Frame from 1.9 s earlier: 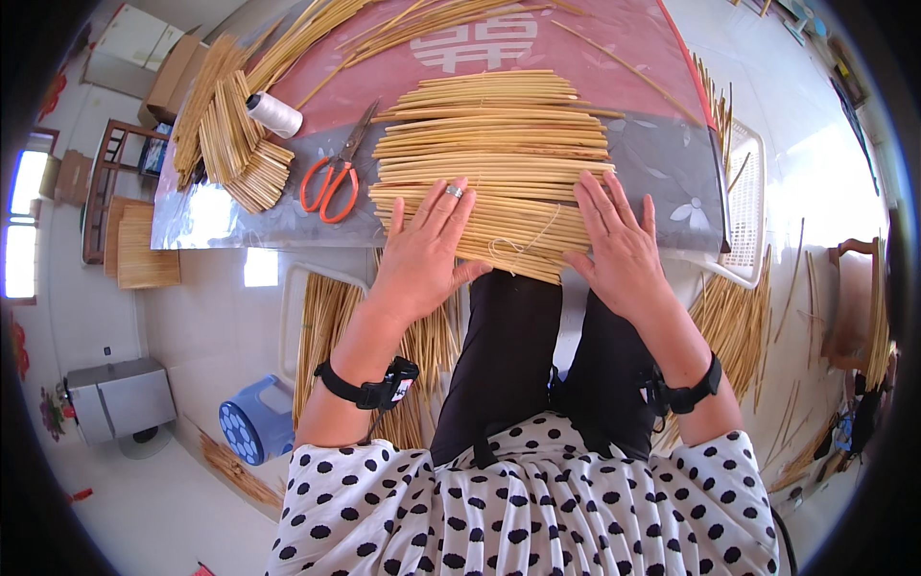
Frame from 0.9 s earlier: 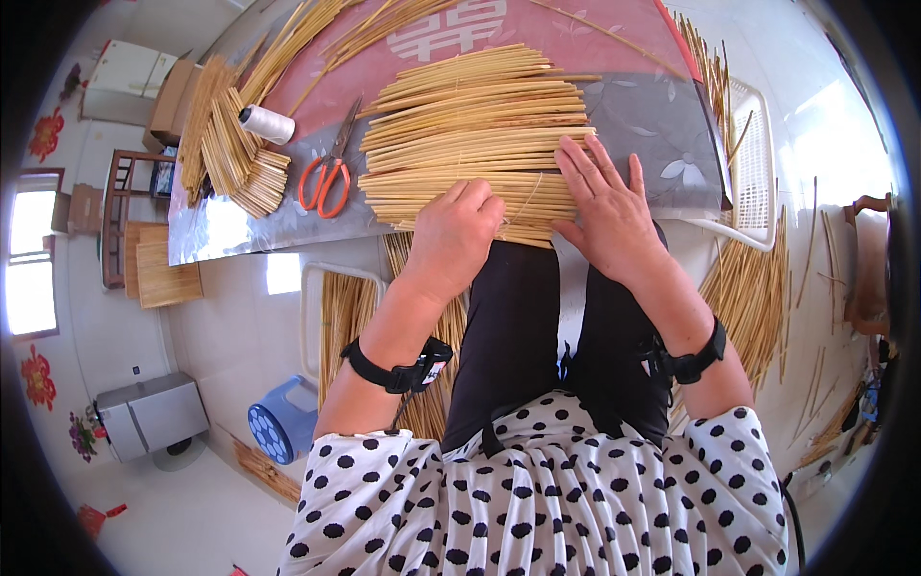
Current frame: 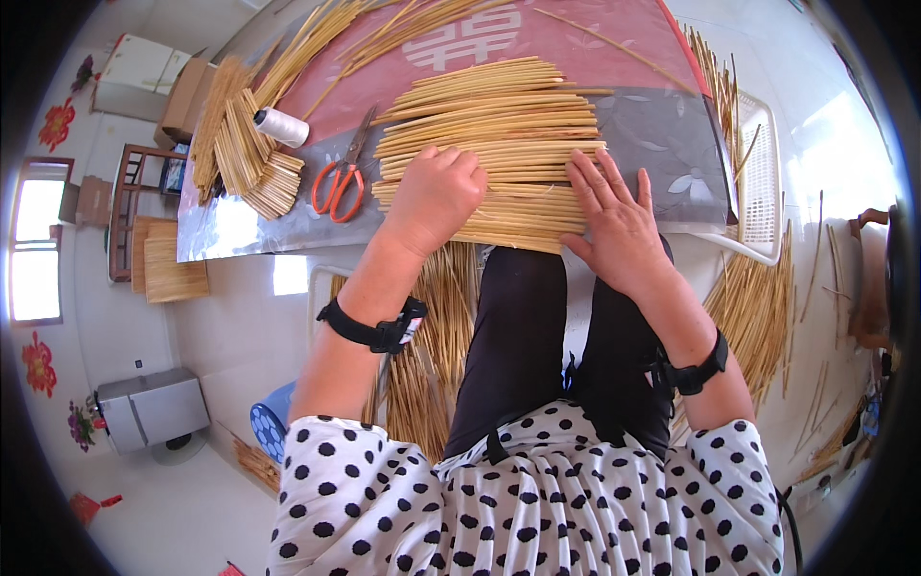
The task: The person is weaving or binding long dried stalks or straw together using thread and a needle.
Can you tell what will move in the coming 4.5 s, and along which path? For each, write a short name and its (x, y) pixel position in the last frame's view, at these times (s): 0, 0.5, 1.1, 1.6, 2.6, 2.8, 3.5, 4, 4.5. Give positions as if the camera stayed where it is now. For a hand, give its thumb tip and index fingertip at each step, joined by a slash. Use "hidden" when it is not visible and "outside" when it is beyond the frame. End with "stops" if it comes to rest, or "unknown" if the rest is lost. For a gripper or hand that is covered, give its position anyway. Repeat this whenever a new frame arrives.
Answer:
needle with white thread: (484, 187) (482, 185) (491, 237) (533, 203) (535, 204) (535, 203) (537, 201) (538, 201) (544, 191)
left hand: (468, 183)/(469, 180) (466, 173)/(475, 173) (453, 223)/(462, 215) (527, 210)/(527, 199) (527, 216)/(528, 205) (528, 215)/(530, 204) (528, 220)/(529, 212) (529, 212)/(524, 205) (527, 203)/(523, 200)

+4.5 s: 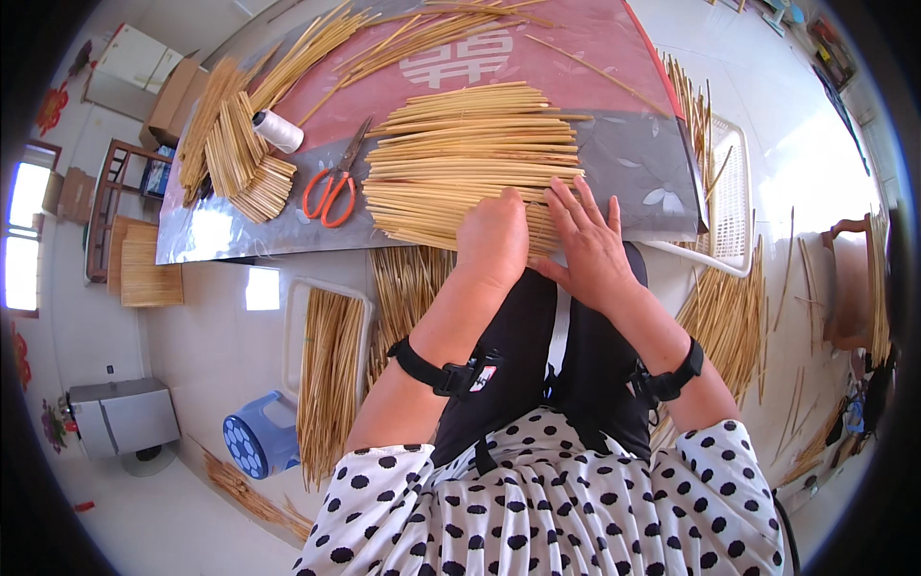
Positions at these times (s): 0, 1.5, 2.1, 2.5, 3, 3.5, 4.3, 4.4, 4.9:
needle with white thread: (527, 204) (506, 209) (511, 200) (511, 200) (519, 201) (530, 194) (566, 164) (561, 167) (563, 145)
left hand: (511, 215)/(507, 211) (498, 221)/(496, 218) (501, 211)/(496, 211) (500, 213)/(495, 210) (507, 207)/(495, 207) (509, 185)/(497, 181) (566, 138)/(557, 141) (566, 137)/(557, 144) (580, 74)/(585, 80)
right hand: (537, 260)/(553, 193) (533, 214)/(533, 198) (534, 212)/(535, 199) (535, 213)/(540, 199) (527, 217)/(529, 206) (522, 217)/(526, 206) (522, 216)/(526, 204) (522, 216)/(527, 202) (538, 232)/(527, 208)

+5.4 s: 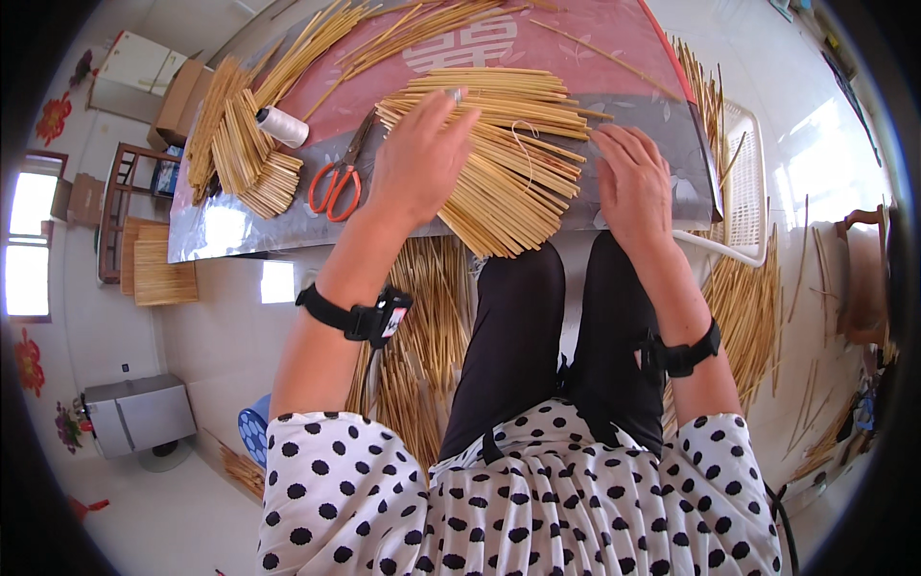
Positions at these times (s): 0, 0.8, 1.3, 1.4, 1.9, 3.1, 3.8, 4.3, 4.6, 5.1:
round mat of threaded straw stalks: (486, 153) (492, 145) (519, 149) (520, 152) (518, 153) (498, 145) stops
needle with white thread: (522, 147) (522, 147) (522, 147) (522, 147) (522, 147) (522, 147) (510, 106) (534, 114) (559, 124) (581, 113)
left hand: (473, 147)/(473, 107) (503, 233)/(516, 195) (541, 247)/(531, 173) (537, 262)/(526, 186) (537, 149)/(522, 99) (526, 208)/(504, 141) (524, 209)/(507, 145) (521, 179)/(507, 126) (540, 137)/(526, 89) (545, 143)/(521, 92)
right hand: (597, 164)/(595, 135) (586, 131)/(586, 90) (581, 257)/(586, 203) (575, 264)/(584, 209) (535, 256)/(551, 192) (533, 259)/(536, 180) (535, 113)/(537, 108) (557, 117)/(557, 110) (584, 112)/(583, 104) (599, 133)/(600, 120)

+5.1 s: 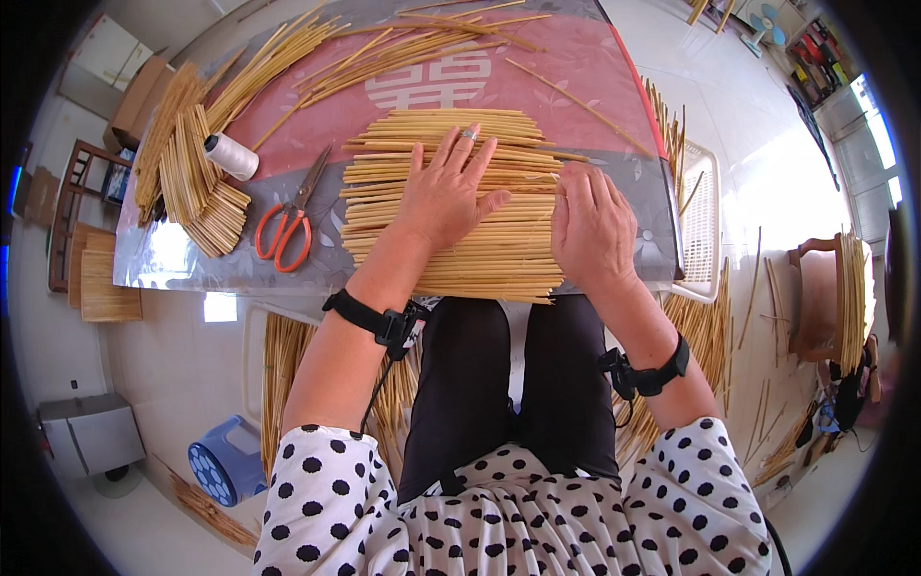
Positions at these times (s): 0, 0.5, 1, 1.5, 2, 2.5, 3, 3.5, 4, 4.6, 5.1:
needle with white thread: (557, 179) (543, 180) (556, 189) (572, 201) stops
left hand: (508, 197)/(486, 138) (505, 197)/(488, 139) (507, 197)/(485, 138) (505, 197)/(483, 138) (519, 195)/(512, 140) (532, 187)/(514, 133) (482, 248)/(462, 181) (466, 273)/(436, 203) (436, 306)/(435, 264) (423, 300)/(433, 280) (428, 301)/(429, 273)
right hand: (568, 193)/(571, 179) (561, 178)/(553, 165) (582, 208)/(578, 199) (577, 180)/(575, 161) (533, 236)/(536, 184) (510, 298)/(527, 226) (512, 291)/(527, 225) (515, 223)/(523, 167) (479, 210)/(481, 153) (454, 197)/(461, 140) (470, 282)/(473, 216)

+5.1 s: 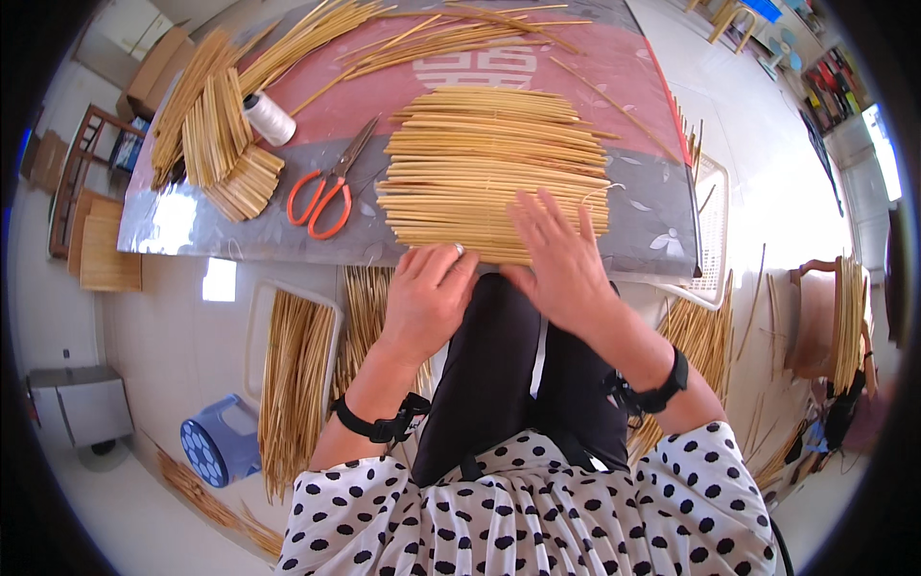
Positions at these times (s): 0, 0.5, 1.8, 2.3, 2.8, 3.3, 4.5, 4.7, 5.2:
round mat of threaded straw stalks: (495, 173) (502, 174) (497, 174) (498, 172) (497, 170) (496, 174) (504, 137) (504, 134) (506, 129)
left hand: (470, 277)/(475, 248) (530, 233)/(521, 163) (538, 237)/(524, 154) (529, 252)/(518, 184) (509, 262)/(527, 229) (506, 266)/(515, 243) (472, 108)/(482, 104) (464, 102)/(477, 100) (464, 92)/(478, 91)
right hand: (512, 262)/(522, 199) (552, 289)/(558, 250) (580, 248)/(594, 202) (551, 276)/(580, 209) (557, 283)/(579, 209) (564, 280)/(578, 217) (584, 247)/(591, 209) (586, 246)/(590, 210) (579, 251)/(580, 217)

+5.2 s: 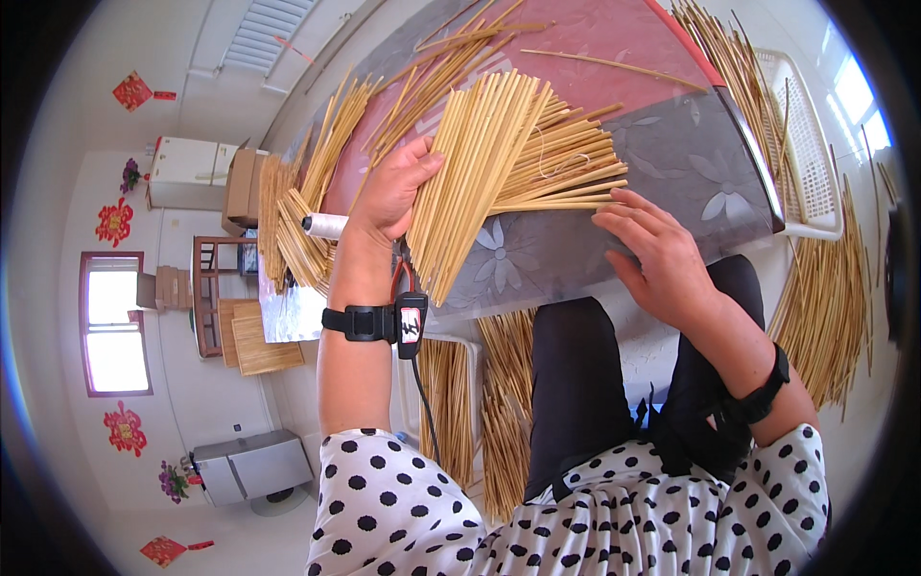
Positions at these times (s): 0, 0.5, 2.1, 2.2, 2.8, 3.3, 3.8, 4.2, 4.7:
round mat of threaded straw stalks: (504, 158) (497, 160) (513, 209) (514, 208) (521, 216) (517, 207) (521, 213) stops
needle with white thread: (558, 158) (558, 158) (558, 158) (558, 158) (558, 158) (571, 180) (570, 168) hidden hidden
left hand: (441, 151)/(461, 137) (429, 153)/(448, 137) (549, 317)/(548, 284) (551, 313)/(548, 280) (569, 300)/(558, 239) (605, 278)/(578, 217) (582, 260)/(548, 201) (596, 266)/(551, 201) (574, 268)/(528, 208)
right hand: (619, 255)/(604, 219) (578, 268)/(568, 254) (633, 214)/(625, 189) (631, 220)/(620, 192) (629, 211)/(629, 193) (615, 177)/(613, 166) (596, 143)/(596, 138) (566, 160)/(545, 144) (618, 252)/(609, 188)

